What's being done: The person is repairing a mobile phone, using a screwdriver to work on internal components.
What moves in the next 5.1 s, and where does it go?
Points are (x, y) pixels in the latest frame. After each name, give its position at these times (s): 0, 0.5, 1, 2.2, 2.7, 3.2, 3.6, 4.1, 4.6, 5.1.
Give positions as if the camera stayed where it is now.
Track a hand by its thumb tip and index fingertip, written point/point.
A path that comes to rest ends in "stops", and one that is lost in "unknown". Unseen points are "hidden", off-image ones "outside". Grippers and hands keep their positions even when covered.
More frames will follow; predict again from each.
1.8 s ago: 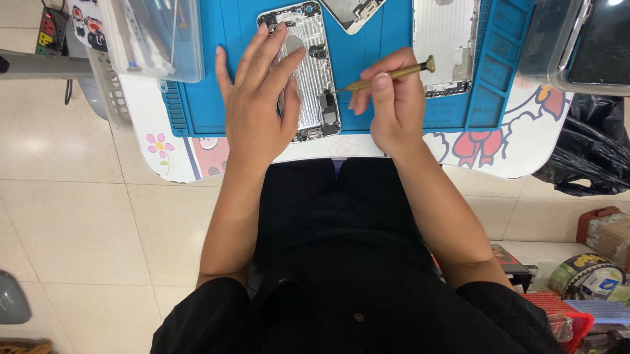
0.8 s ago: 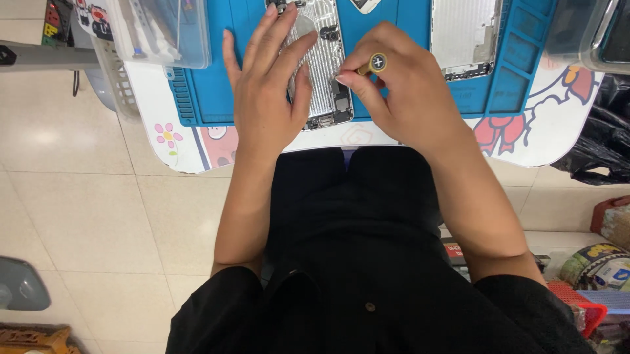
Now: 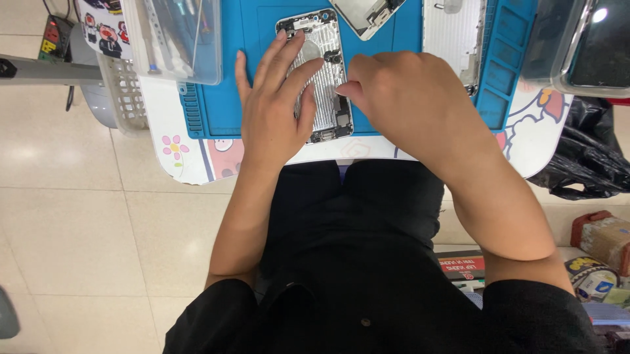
gold precision screwdriver: hidden hidden hidden (382, 87) (421, 87) (424, 86) (407, 92) (394, 92) (396, 93) (393, 99)
right hand: (343, 92)/(367, 85) (342, 100)/(360, 88) (349, 98)/(352, 79) (368, 90)/(378, 85) (422, 85)/(427, 83) (424, 84)/(430, 85) (398, 96)/(408, 87) (390, 88)/(391, 84) (391, 90)/(390, 85) (385, 94)/(386, 92)

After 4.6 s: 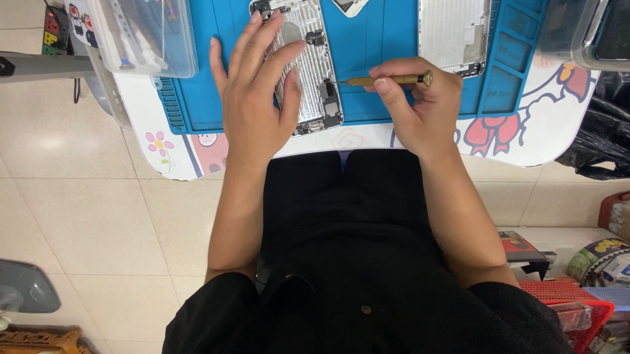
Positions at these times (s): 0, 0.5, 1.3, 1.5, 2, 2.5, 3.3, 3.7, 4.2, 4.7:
gold precision screwdriver: (385, 81) (381, 88) (362, 95) (365, 94) (367, 93) (349, 105) hidden hidden hidden hidden
right hand: (379, 78)/(379, 72) (372, 83)/(374, 80) (347, 94)/(357, 90) (352, 89)/(360, 88) (355, 88)/(363, 86) (327, 113)/(336, 103) (313, 121)/(309, 96) (313, 123)/(328, 99) (324, 114)/(306, 96) (309, 120)/(322, 89)

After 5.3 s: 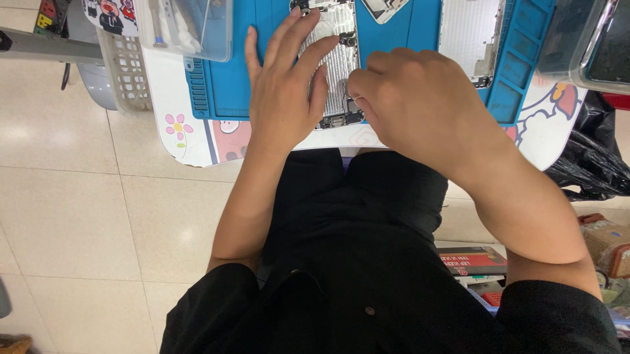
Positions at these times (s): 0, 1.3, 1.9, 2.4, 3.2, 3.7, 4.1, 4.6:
left hand: (319, 71)/(334, 43) (353, 96)/(344, 82) (354, 95)/(343, 84) (344, 76)/(342, 73) (343, 83)/(345, 78) (344, 125)/(356, 110) (342, 127)/(357, 116) (342, 134)/(357, 115)
right hand: (361, 98)/(368, 98) (406, 57)/(407, 61) (413, 53)/(408, 60) (404, 59)/(402, 67) (410, 59)/(404, 68) (414, 57)/(407, 64) stops

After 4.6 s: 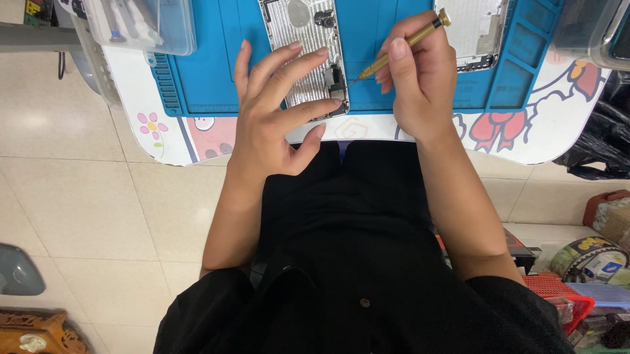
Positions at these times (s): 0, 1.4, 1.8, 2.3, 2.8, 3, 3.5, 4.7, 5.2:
gold precision screwdriver: (400, 50) (375, 65) (374, 67) (374, 66) (364, 79) (355, 106) hidden (378, 85) (384, 63)
left hand: (321, 132)/(335, 111) (317, 96)/(329, 69) (318, 96)/(330, 69) (318, 99)/(332, 69) (316, 94)/(330, 72) (314, 94)/(327, 72) (315, 95)/(317, 89) (312, 96)/(327, 70) (314, 93)/(330, 69)
right hand: (398, 43)/(395, 48) (362, 63)/(364, 62) (363, 64)/(365, 63) (364, 64)/(366, 63) (339, 85)/(351, 81) (330, 113)/(340, 103) (328, 86)/(329, 79) (361, 99)/(368, 83) (380, 56)/(371, 67)

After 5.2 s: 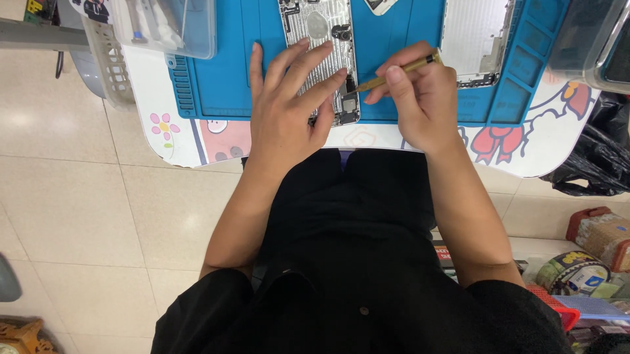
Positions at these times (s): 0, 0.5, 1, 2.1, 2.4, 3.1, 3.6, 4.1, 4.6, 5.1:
left hand: (328, 99)/(345, 77) (329, 96)/(346, 73) (330, 97)/(340, 73) (329, 99)/(346, 88) (328, 99)/(346, 88) (324, 99)/(338, 90) (325, 101)/(335, 94) (329, 104)/(339, 92) (326, 102)/(336, 95) (326, 103)/(333, 98)
right hand: (393, 67)/(382, 77) (383, 72)/(375, 87) (388, 71)/(383, 78) (384, 73)/(381, 78) (386, 73)/(381, 78) (347, 109)/(356, 106) (331, 102)/(307, 71) (329, 110)/(324, 63) (335, 103)/(318, 69) (346, 102)/(347, 90)

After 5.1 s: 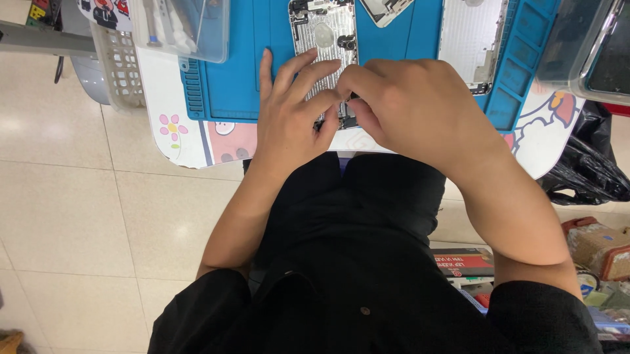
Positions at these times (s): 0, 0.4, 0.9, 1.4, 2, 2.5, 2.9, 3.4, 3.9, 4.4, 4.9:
gold precision screwdriver: hidden (405, 93) (410, 93) (408, 94) (410, 95) (412, 95) (414, 94) (401, 94) (398, 101) stops
small metal bracket: hidden hidden hidden (342, 87) (342, 87) (342, 87) (342, 87) (342, 87) (339, 89) (332, 90) (327, 101)
left hand: (333, 107)/(340, 102) (333, 105)/(347, 91) (338, 108)/(340, 102) (340, 110)/(339, 109) (338, 97)/(334, 101) (348, 100)/(354, 86) (346, 93)/(345, 85) (309, 79)/(332, 68) (308, 90)/(336, 88) (305, 92)/(325, 80) (318, 102)/(314, 103)
right hand: (354, 105)/(356, 93) (385, 92)/(398, 90) (401, 92)/(408, 88) (397, 92)/(406, 90) (400, 93)/(408, 90) (403, 92)/(409, 89) (404, 92)/(411, 89) (393, 88)/(397, 89) (387, 95)/(393, 97) stops

